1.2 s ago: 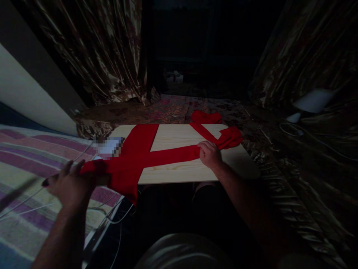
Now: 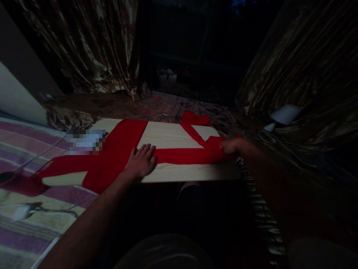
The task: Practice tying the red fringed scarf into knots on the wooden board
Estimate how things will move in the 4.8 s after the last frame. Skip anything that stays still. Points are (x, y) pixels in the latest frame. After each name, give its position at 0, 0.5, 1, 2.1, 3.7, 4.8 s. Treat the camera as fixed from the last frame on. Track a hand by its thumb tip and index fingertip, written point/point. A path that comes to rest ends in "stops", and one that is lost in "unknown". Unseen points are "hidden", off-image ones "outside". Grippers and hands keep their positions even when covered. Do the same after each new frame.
right hand: (224, 157)/(223, 156) (230, 156)/(228, 157) (234, 145)/(235, 146) (211, 160)/(210, 161) (196, 155)/(197, 157) (202, 157)/(204, 152)

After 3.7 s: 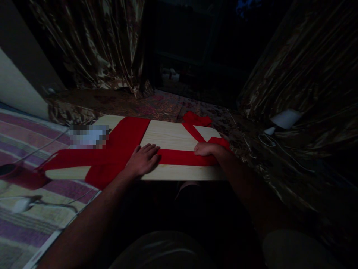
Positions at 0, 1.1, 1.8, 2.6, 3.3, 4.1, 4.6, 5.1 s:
red fringed scarf: (182, 157) (183, 156) (186, 157) (191, 155) (182, 154) (181, 156) (184, 156) (181, 152)
right hand: (197, 155)/(198, 157) (203, 157)/(205, 152) (213, 162)/(212, 159) (213, 131)/(212, 133) (168, 144)/(167, 144) (202, 149)/(201, 143) unknown

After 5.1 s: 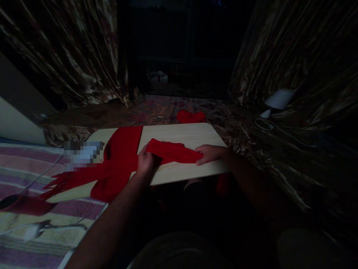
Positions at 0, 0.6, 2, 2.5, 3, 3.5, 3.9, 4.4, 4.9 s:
red fringed scarf: (175, 153) (176, 145) (178, 151) (176, 154) (177, 151) (174, 141) (179, 141) (154, 149) (149, 145)
left hand: (155, 146)/(155, 142) (161, 153)/(158, 144) (167, 158)/(167, 152) (166, 157)/(167, 153) (167, 156)/(168, 152) (170, 154)/(159, 140) (152, 145)/(146, 134) (113, 159)/(110, 155) (103, 164)/(93, 165)
right hand: (197, 161)/(198, 157) (207, 129)/(208, 126) unknown

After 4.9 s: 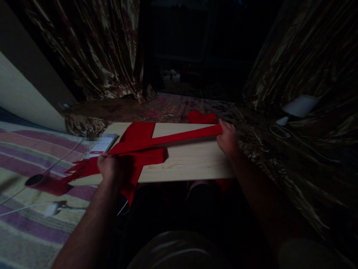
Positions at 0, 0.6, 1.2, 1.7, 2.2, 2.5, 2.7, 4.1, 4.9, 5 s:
red fringed scarf: (162, 142) (162, 153) (162, 152) (164, 152) (168, 158) (175, 157) (179, 150) (167, 154) (168, 156) (169, 157)
left hand: (120, 156)/(111, 155) (114, 162)/(114, 151) (136, 163)/(135, 163) (140, 156)/(137, 147) (145, 158)/(149, 146) (162, 157)/(163, 144) (169, 152)/(168, 147) (143, 150)/(142, 151) (139, 160)/(143, 153) (138, 159)/(139, 157)
right hand: (220, 135)/(218, 121) (212, 154)/(203, 145) (194, 151)/(193, 150) (195, 143)/(194, 142) (206, 162)/(200, 164) (199, 159)/(200, 160) (197, 145)/(198, 147) (187, 152)/(185, 147) (202, 165)/(201, 164) (205, 164)/(207, 163)

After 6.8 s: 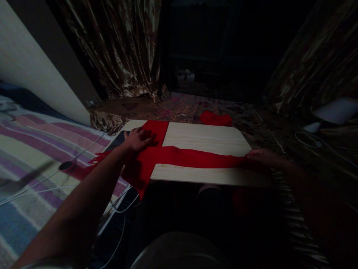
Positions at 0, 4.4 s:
left hand: (152, 139)/(149, 133) (162, 149)/(161, 147)

